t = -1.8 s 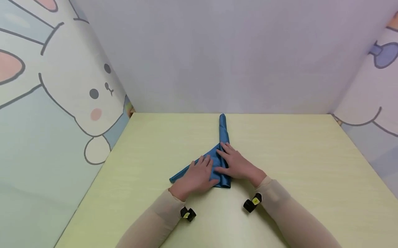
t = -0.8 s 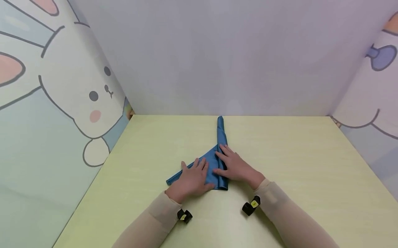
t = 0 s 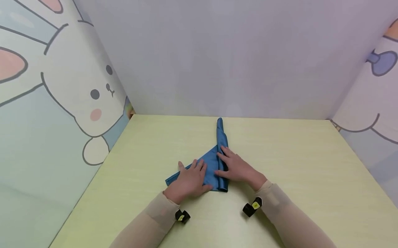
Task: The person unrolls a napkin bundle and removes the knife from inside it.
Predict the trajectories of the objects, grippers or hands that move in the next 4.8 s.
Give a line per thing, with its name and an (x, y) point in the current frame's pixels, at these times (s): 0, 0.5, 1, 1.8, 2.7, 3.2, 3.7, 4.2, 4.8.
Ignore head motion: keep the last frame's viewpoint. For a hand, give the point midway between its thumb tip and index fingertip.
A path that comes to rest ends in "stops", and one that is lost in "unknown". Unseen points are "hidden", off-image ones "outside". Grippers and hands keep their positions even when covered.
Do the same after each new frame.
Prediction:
blue satin napkin: hidden (213, 162) (214, 162) (217, 163) (213, 164) (204, 162) (198, 161) (191, 162) (187, 163)

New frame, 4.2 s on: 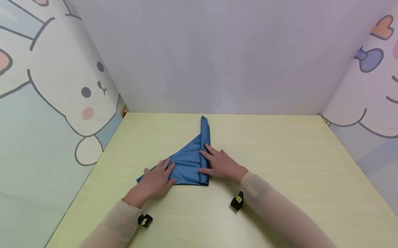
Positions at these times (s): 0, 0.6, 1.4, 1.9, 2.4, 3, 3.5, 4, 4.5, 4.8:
left hand: (174, 174) (170, 176) (183, 174) (184, 172) (185, 172) (187, 170) (186, 168) unknown
right hand: (199, 162) (194, 163) (189, 162) unknown

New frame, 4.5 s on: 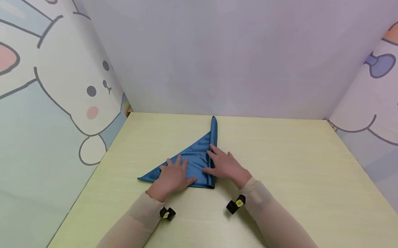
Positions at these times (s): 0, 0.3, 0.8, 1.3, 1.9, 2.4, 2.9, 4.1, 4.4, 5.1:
right hand: (205, 161) (208, 161) (216, 161) (209, 161) unknown

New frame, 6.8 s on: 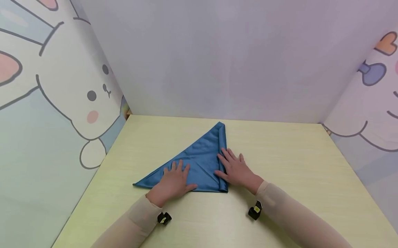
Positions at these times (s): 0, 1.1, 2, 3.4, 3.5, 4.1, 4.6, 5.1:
left hand: (192, 177) (189, 173) (188, 175) (194, 173) (203, 173) (212, 176) (211, 177) unknown
right hand: (217, 164) (218, 164) (223, 163) (226, 164) (223, 165) unknown

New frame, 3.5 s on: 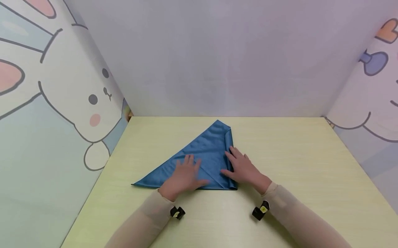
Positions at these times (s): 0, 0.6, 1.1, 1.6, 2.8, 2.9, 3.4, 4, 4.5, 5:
left hand: (204, 171) (213, 174) (213, 175) unknown

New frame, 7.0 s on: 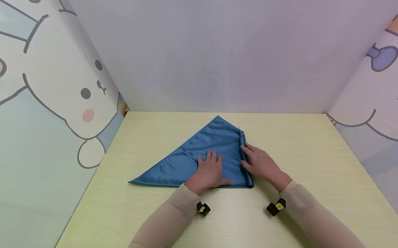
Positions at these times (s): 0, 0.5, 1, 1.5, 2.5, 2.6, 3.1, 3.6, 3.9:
silver table knife: (240, 132) (243, 132) (244, 135) (245, 136) (246, 136) stops
right hand: (243, 155) (247, 155) (250, 155) (252, 155) (247, 159) (248, 159) (251, 159) (252, 158) (254, 158)

